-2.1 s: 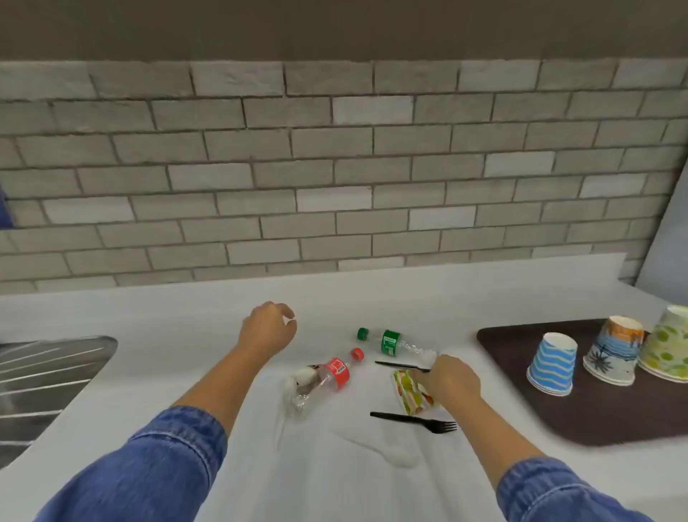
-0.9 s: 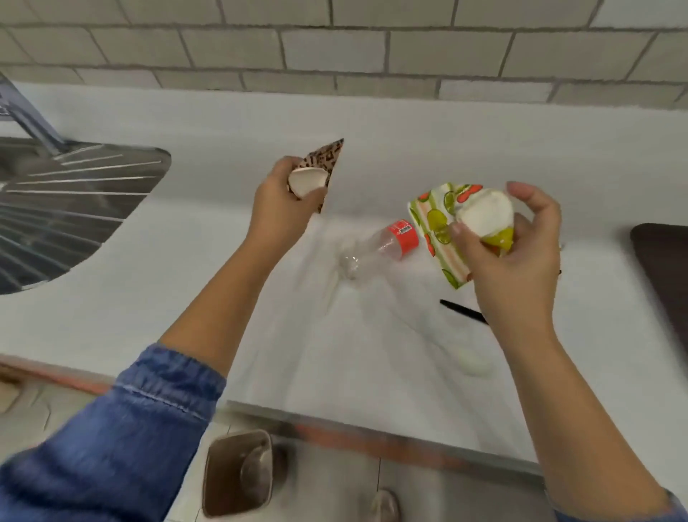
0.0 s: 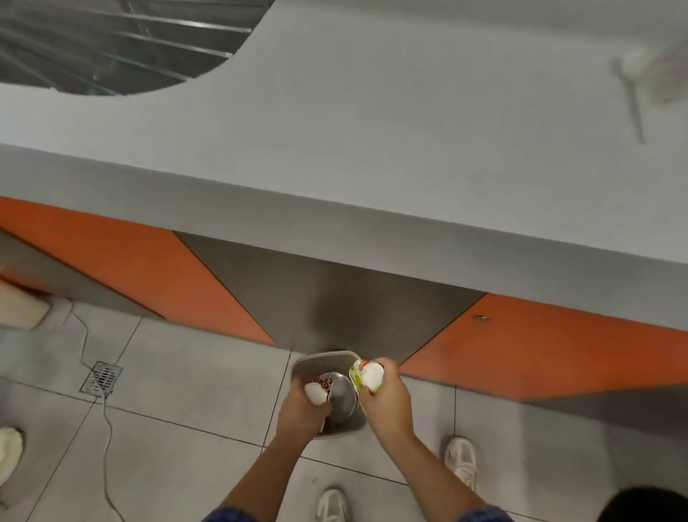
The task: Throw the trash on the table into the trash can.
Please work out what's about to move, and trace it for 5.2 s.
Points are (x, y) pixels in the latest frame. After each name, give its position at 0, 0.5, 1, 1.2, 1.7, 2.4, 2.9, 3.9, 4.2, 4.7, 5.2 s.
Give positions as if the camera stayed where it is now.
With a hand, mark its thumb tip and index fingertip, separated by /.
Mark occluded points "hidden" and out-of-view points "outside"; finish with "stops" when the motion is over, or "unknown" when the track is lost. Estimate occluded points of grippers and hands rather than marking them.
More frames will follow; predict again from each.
crushed green-patterned paper cup: (368, 376) hidden hidden hidden hidden (336, 381) stops
white plastic spoon: (632, 92) (632, 92) (632, 92) (632, 92) (626, 59) (637, 35) (377, 256) hidden hidden hidden hidden
white plastic spoon: outside outside outside outside outside outside (595, 224) hidden hidden hidden hidden
black plastic fork: outside outside outside outside outside outside (579, 211) hidden hidden hidden hidden
black plastic spoon: outside outside outside outside outside outside (548, 280) hidden hidden hidden hidden
Coca-Cola bottle with red label: (667, 75) (667, 75) (667, 75) (667, 75) (667, 75) (667, 75) (667, 75) (667, 75) (667, 75) outside (672, 53)
left hand: (332, 402)/(311, 377) (356, 344)/(365, 335) outside outside/(645, 81) (608, 73)/(593, 89) (621, 52)/(618, 64) (373, 301)/(392, 294) (352, 328)/(365, 322) (649, 103)/(671, 80) outside (685, 72)/(662, 22)
right hand: (362, 386)/(368, 367) (373, 361)/(375, 328) outside outside outside outside (552, 238)/(517, 281) (390, 338)/(382, 318) outside outside outside

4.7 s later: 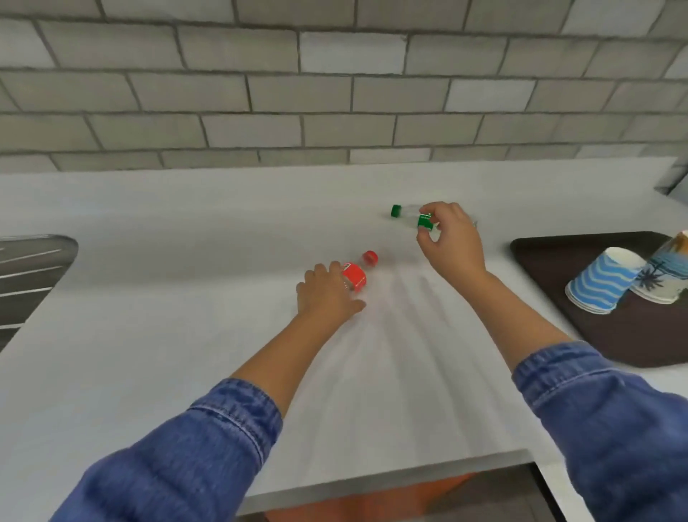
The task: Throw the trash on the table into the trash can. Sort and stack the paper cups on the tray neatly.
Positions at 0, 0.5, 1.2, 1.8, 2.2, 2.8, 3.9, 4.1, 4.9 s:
Coca-Cola bottle with red label: (350, 279) (335, 276) (212, 357) outside outside outside hidden hidden hidden
Sprite bottle with green label: (428, 221) (429, 219) (338, 294) outside outside outside hidden hidden hidden
left hand: (363, 301)/(336, 268) (330, 300)/(315, 270) (227, 400)/(200, 358) outside outside outside outside outside outside
right hand: (422, 228)/(422, 211) (441, 236)/(447, 214) (349, 322)/(360, 295) outside outside outside outside outside outside

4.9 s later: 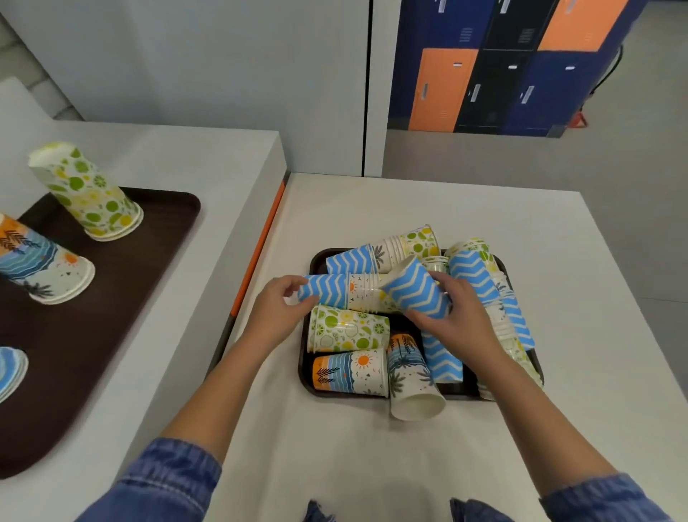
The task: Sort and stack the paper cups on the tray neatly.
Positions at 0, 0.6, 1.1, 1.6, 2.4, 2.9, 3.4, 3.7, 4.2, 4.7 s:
blue wave paper cup: (415, 288) (420, 311) (423, 307) (404, 332) (330, 370) (345, 364) stops
beach-print paper cup: (350, 372) (350, 372) (362, 371) (304, 353) (259, 338) (271, 320) (339, 293) (378, 317) (408, 360) (404, 355)
beach-print paper cup: (412, 377) (412, 377) (412, 377) (412, 377) (412, 377) (404, 381) (405, 338) (401, 361) hidden hidden
left hand: (315, 294)/(308, 280) (333, 296)/(320, 269) (367, 399)/(361, 343) (304, 385)/(292, 338) (272, 366)/(236, 326) (280, 343)/(239, 308) (337, 288)/(309, 242) (388, 320)/(371, 261) (423, 370)/(419, 310) (359, 332)/(366, 304)
right hand: (407, 311)/(428, 271) (420, 324)/(434, 283) (419, 314)/(440, 281) (406, 346)/(421, 313) (340, 371)/(312, 334) (382, 372)/(408, 345) (389, 355)/(418, 271) (387, 375)/(423, 291) (428, 366)/(432, 300) (394, 354)/(397, 310)

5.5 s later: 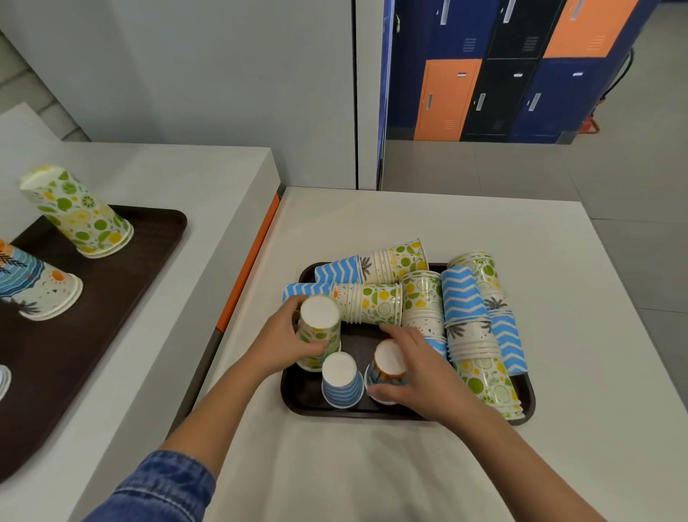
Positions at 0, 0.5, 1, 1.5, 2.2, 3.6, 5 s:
blue wave paper cup: (462, 294) (458, 293) (462, 293) (485, 295) (378, 158) (347, 378) (347, 378)
stack of beach-print paper cups: (471, 338) (471, 338) (477, 343) (495, 352) (347, 282) (298, 281) (410, 283)
stack of green citrus paper cups: (489, 387) (489, 387) (502, 391) (511, 401) (350, 387) (272, 364) (249, 324)
left hand: (328, 346)/(319, 301) (294, 326)/(285, 281) (516, 405)/(475, 363) (539, 405)/(484, 375) (381, 385)/(337, 338) (304, 373)/(268, 317) (280, 358)/(246, 317)
right hand: (368, 387)/(377, 323) (439, 295)/(470, 283) (446, 297)/(469, 280) (474, 300)/(489, 283) (362, 164)/(384, 133) (272, 272)/(295, 240) (383, 287)/(410, 258)

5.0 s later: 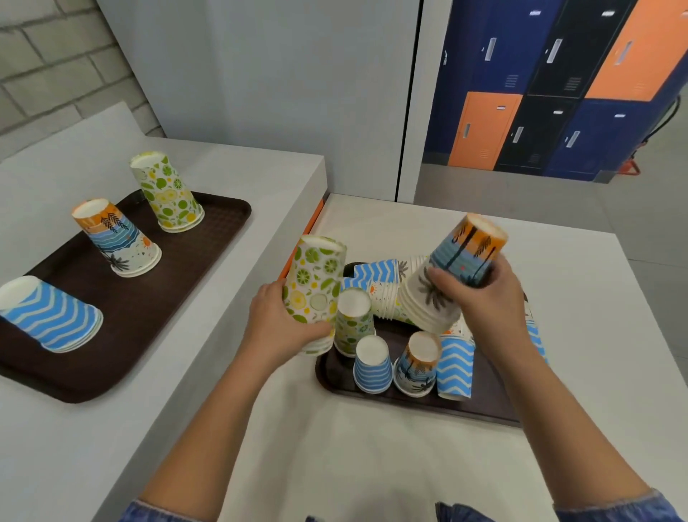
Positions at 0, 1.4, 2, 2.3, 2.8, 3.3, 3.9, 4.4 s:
stack of beach-print paper cups: (454, 272) (433, 362) stops
stack of green citrus paper cups: (314, 291) (353, 319) stops
blue wave paper cup: (456, 368) (463, 365) (502, 349) (491, 333) (491, 270) (458, 233) (390, 324) (373, 362)
stack of beach-print paper cups: (459, 325) (459, 325) (497, 305) (474, 284) (417, 281) (410, 293) (295, 235) (310, 236)
stack of green citrus paper cups: (458, 295) (458, 295) (488, 261) (464, 229) (380, 284) (384, 346) (293, 318) (311, 319)
left hand: (330, 328)/(304, 291) (351, 352)/(327, 303) (405, 284)/(419, 250) (433, 226)/(502, 221) (415, 315)/(403, 264) (415, 352)/(395, 310) (314, 314)/(291, 286) (331, 315)/(307, 282)
right hand: (430, 272)/(454, 252) (444, 364)/(472, 361) (482, 351)/(505, 334) (469, 340)/(494, 305) (489, 285)/(502, 250) (461, 218)/(454, 211) (372, 334)/(394, 291) (373, 362)/(379, 330)

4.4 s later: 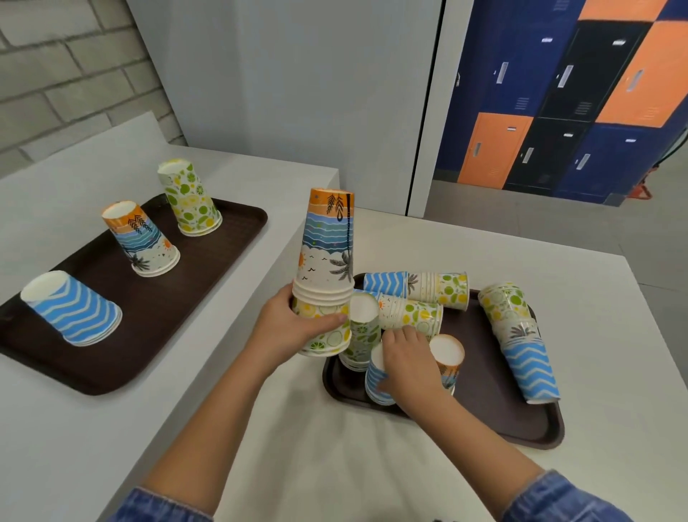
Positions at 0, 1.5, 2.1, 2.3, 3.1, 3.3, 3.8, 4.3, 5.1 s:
blue wave paper cup: (381, 372) (393, 378) stops
stack of beach-print paper cups: (326, 245) (465, 312) (447, 372) stops
stack of green citrus paper cups: (323, 326) (338, 252) (362, 319) (361, 332) stops
blue wave paper cup: (354, 296) (354, 296) (354, 296) (354, 296) (356, 298) (356, 299) (366, 223) (416, 175) (345, 120)
stack of beach-print and green citrus paper cups: (409, 315) (409, 315) (409, 315) (409, 315) (401, 317) (401, 317) (417, 266) (423, 281) (461, 260)
left hand: (343, 322)/(320, 289) (363, 279)/(332, 250) (383, 337)/(358, 302) (380, 354)/(353, 315) (341, 302)/(330, 301) (350, 295)/(336, 300) (382, 202)/(342, 200) (451, 168)/(423, 149) (375, 101)/(348, 87)
right hand: (381, 371)/(387, 340) (435, 318)/(471, 292) (428, 388)/(457, 340) (467, 380)/(475, 330) (408, 339)/(413, 303) (410, 336)/(412, 303) (416, 288)/(421, 258) (416, 312)/(424, 275) (452, 327)/(464, 283)

